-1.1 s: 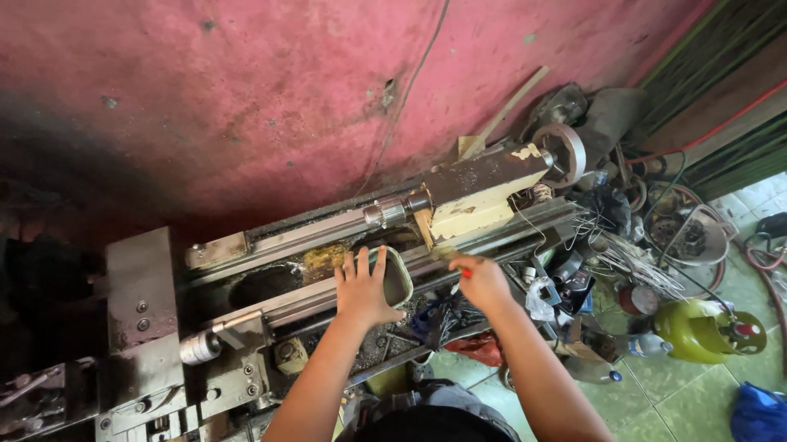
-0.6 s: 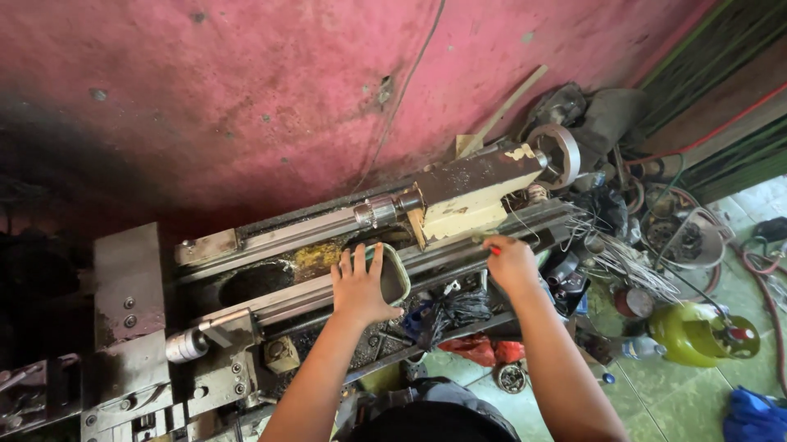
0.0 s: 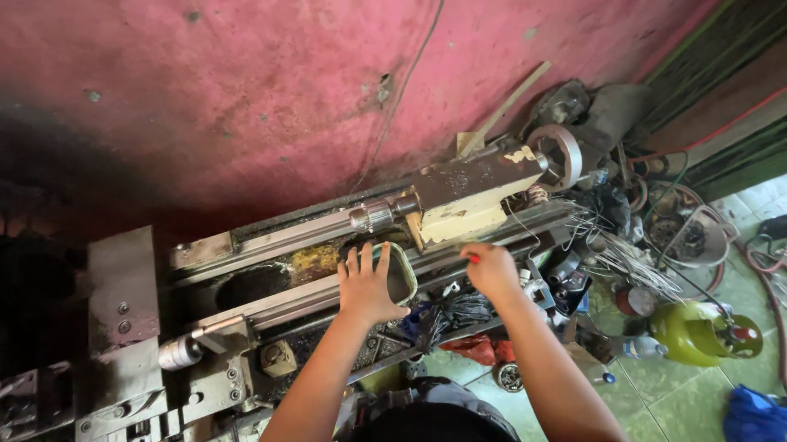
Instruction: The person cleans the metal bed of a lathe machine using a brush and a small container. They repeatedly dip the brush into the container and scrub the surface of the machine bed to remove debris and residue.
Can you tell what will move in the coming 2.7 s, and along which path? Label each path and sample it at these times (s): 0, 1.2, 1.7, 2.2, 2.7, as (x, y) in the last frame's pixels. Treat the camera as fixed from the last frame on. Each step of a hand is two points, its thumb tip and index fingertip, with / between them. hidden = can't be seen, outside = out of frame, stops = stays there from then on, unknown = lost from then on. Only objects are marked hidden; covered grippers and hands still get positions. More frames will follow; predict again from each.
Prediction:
red-handled paint brush: (469, 254) (484, 251) (482, 253) (409, 282) (475, 269)
small pale green plastic container: (392, 274) (412, 268) (400, 274) (374, 283) (359, 288)
left hand: (408, 316)/(386, 246) (424, 308)/(405, 240) (412, 314)/(393, 243) (389, 324)/(363, 256) (377, 328)/(349, 258)
right hand: (474, 267)/(459, 259) (485, 262)/(474, 255) (491, 263)/(479, 258) (411, 290)/(401, 285) (472, 270)/(468, 265)

